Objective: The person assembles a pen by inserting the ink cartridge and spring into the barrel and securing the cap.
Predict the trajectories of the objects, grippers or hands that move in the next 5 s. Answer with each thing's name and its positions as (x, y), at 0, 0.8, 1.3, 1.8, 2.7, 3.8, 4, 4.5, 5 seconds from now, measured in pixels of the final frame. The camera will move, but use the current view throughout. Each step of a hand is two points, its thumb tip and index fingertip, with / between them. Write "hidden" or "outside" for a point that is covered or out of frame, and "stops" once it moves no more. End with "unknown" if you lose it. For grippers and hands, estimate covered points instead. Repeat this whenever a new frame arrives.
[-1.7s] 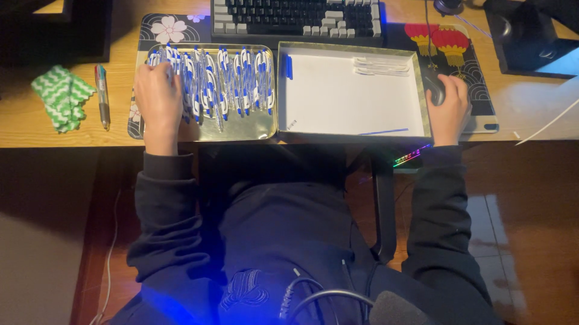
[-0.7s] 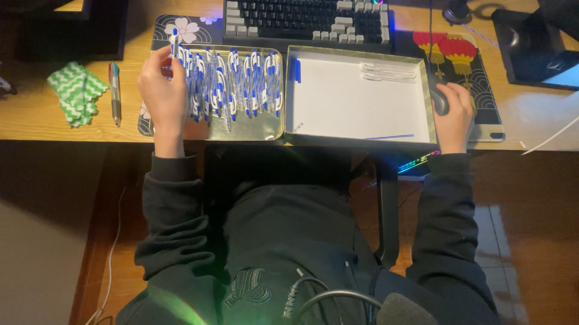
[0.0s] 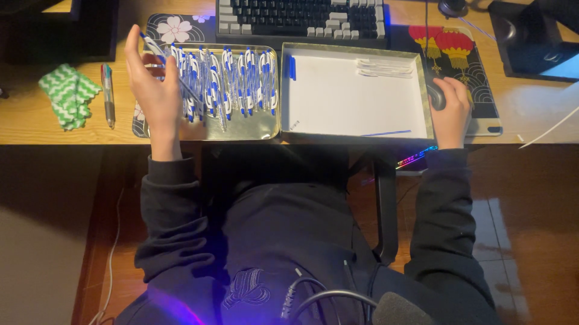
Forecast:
blue and white retractable pen: (170, 67) (173, 66) (163, 60) (159, 56) (158, 79) stops
black computer mouse: (437, 93) (440, 93) (445, 88) (441, 91) (454, 86) (437, 93) stops
left hand: (168, 57)/(134, 27) (170, 52)/(142, 35) (162, 48)/(103, 27) (163, 55)/(156, 51) (180, 94)/(177, 84) (218, 108)/(222, 102) stops
right hand: (431, 97)/(435, 82) (433, 95)/(440, 82) (440, 92)/(449, 78) (435, 93)/(439, 81) (447, 83)/(460, 72) (429, 96)/(436, 80) stops

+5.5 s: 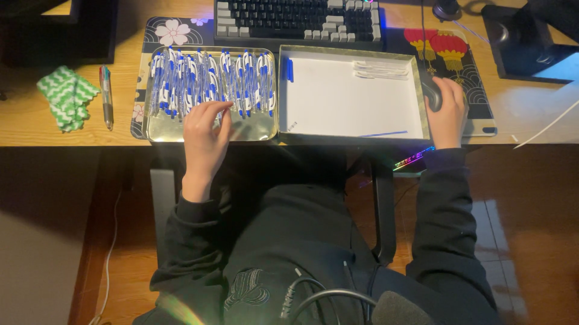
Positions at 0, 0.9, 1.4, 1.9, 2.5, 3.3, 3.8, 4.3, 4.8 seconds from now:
blue ink cartridge: (384, 134) (384, 134) (384, 134) (382, 132) (386, 134) (255, 131) (259, 138) (311, 114) (385, 124)
black computer mouse: (433, 94) (433, 96) (434, 96) (443, 100) stops
left hand: (229, 111)/(233, 106) (230, 112)/(235, 106) (236, 110)/(235, 121) (295, 139)/(301, 127) (296, 137)/(304, 130) (233, 110)/(248, 120) (246, 116)/(257, 121) (311, 116)/(312, 110) (343, 134)/(342, 120)
right hand: (427, 97)/(434, 79) (427, 100)/(432, 84) (428, 95)/(437, 81) (370, 128)/(369, 124) (392, 136)/(399, 135) (309, 111)/(306, 107) (296, 131)/(299, 122) (379, 82)/(381, 83) (387, 119)/(384, 121)

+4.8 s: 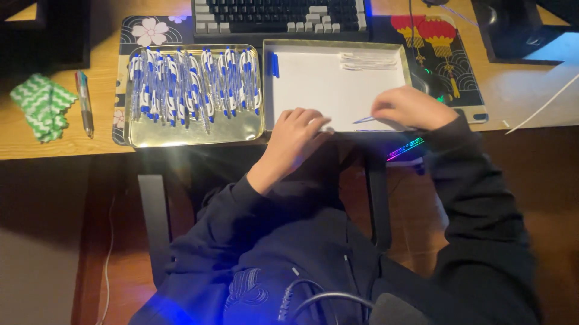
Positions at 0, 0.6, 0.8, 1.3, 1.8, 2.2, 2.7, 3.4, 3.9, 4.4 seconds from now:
blue and white retractable pen: (136, 86) (136, 86) (136, 86) (136, 86) (136, 86) (132, 86) (120, 126) (149, 119) (149, 115) (146, 114)
blue ink cartridge: (373, 118) (383, 129) stops
black computer mouse: (432, 88) (432, 88) (431, 88) (429, 88) (420, 85) (430, 84) (432, 85) (425, 84) (427, 81) (422, 82)
left hand: (330, 131)/(327, 117) (245, 112)/(246, 110) (196, 104)/(194, 100) (168, 102)/(164, 95) (150, 109)/(153, 101) (143, 105)/(141, 97) (92, 111)/(78, 100) (141, 109)/(153, 104) (141, 108)/(141, 95) (153, 106)/(137, 100)
right hand: (374, 114)/(372, 116) (437, 73)/(435, 73) (388, 74)/(387, 75) (425, 74)/(433, 62) (413, 86)/(420, 72) (434, 71)/(438, 60) (431, 77)/(432, 70) (421, 79)/(423, 72) (422, 75)/(427, 64) (417, 81)/(425, 69)

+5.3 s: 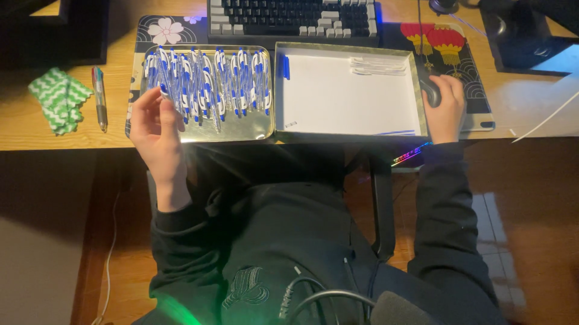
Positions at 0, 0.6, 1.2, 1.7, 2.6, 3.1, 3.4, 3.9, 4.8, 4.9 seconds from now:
blue and white retractable pen: (169, 103) (168, 105) (171, 108) (219, 117) (170, 77) hidden hidden hidden hidden hidden
clear pen barrel with white clip: (377, 70) (377, 70) (377, 70) (374, 69) (371, 91) (290, 119) (234, 134) (235, 135) (236, 130) (237, 129)
black computer mouse: (432, 90) (433, 91) (439, 91) (439, 99) (439, 99) (439, 99) (438, 95) (437, 87) (434, 91) (435, 91)
left hand: (166, 101)/(160, 88) (173, 101)/(162, 91) (178, 102)/(164, 92) (219, 109)/(208, 96) (170, 60)/(163, 52) (284, 119)/(287, 118) (226, 115)/(240, 104) (232, 116)/(245, 123) (230, 115)/(248, 106) (231, 116)/(250, 110)
right hand: (424, 92)/(431, 78) (425, 90)/(432, 77) (437, 82)/(443, 73) (374, 89)/(376, 76) (371, 93)/(373, 92) (302, 126)/(292, 119) (388, 74)/(387, 67) (426, 74)/(428, 76) (425, 85)/(425, 78) (426, 84)/(425, 79)

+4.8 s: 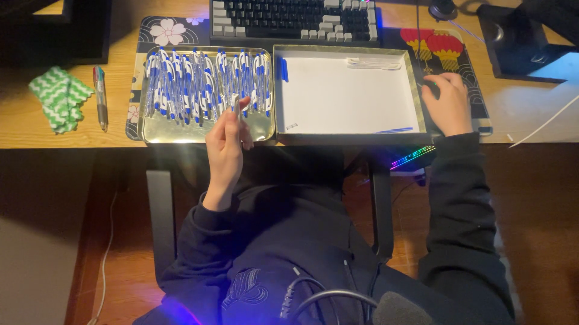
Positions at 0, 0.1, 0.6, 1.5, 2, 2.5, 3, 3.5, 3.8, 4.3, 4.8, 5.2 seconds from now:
clear pen barrel with white clip: (238, 129) (239, 129) (240, 131) (243, 124) (244, 124) (258, 140) (263, 144) (279, 134) (280, 139) (279, 139) (285, 130) (285, 132)
left hand: (232, 114)/(250, 105) (233, 115)/(252, 110) (230, 115)/(254, 113) (253, 120)/(243, 111) (248, 116)/(248, 110) (255, 119)/(263, 112) (262, 123)/(273, 117) (282, 134)/(289, 117) (295, 138)/(292, 129) (292, 137)/(288, 130) (297, 131)/(296, 123) (295, 132)/(294, 127)
right hand: (426, 88)/(425, 81) (426, 87)/(425, 82) (421, 89)/(428, 76) (424, 93)/(432, 80) (431, 92)/(442, 79) (307, 122)/(301, 113) (292, 124)/(295, 118) (299, 124)/(294, 119) (293, 126)/(290, 125) (293, 129)/(289, 129) (364, 114)/(364, 111) (386, 135)/(390, 132)

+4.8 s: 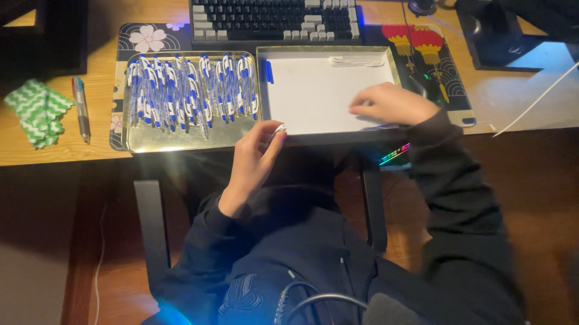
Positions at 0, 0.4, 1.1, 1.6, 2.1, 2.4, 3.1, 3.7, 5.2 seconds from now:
clear pen barrel with white clip: (273, 135) (273, 136) (267, 136) (270, 149) (272, 153) (273, 152) (274, 151) (270, 148) (266, 147)
blue ink cartridge: (379, 126) (379, 128) (367, 117) (308, 141) (308, 145) (309, 145) (316, 133) (309, 125) (304, 126)
left hand: (285, 135)/(283, 127) (284, 136)/(282, 131) (276, 135)/(275, 127) (292, 151)/(292, 144) (290, 149)/(292, 144) (290, 149)/(293, 147) (290, 149)/(291, 145) (289, 145)/(293, 136) (286, 143)/(287, 134)
right hand: (350, 114)/(350, 111) (374, 133)/(378, 130) (368, 115)/(367, 109) (321, 143)/(312, 144) (321, 145)/(312, 147) (326, 147)/(312, 151) (313, 133)/(309, 121) (324, 114)/(335, 111) (320, 112)/(327, 109)

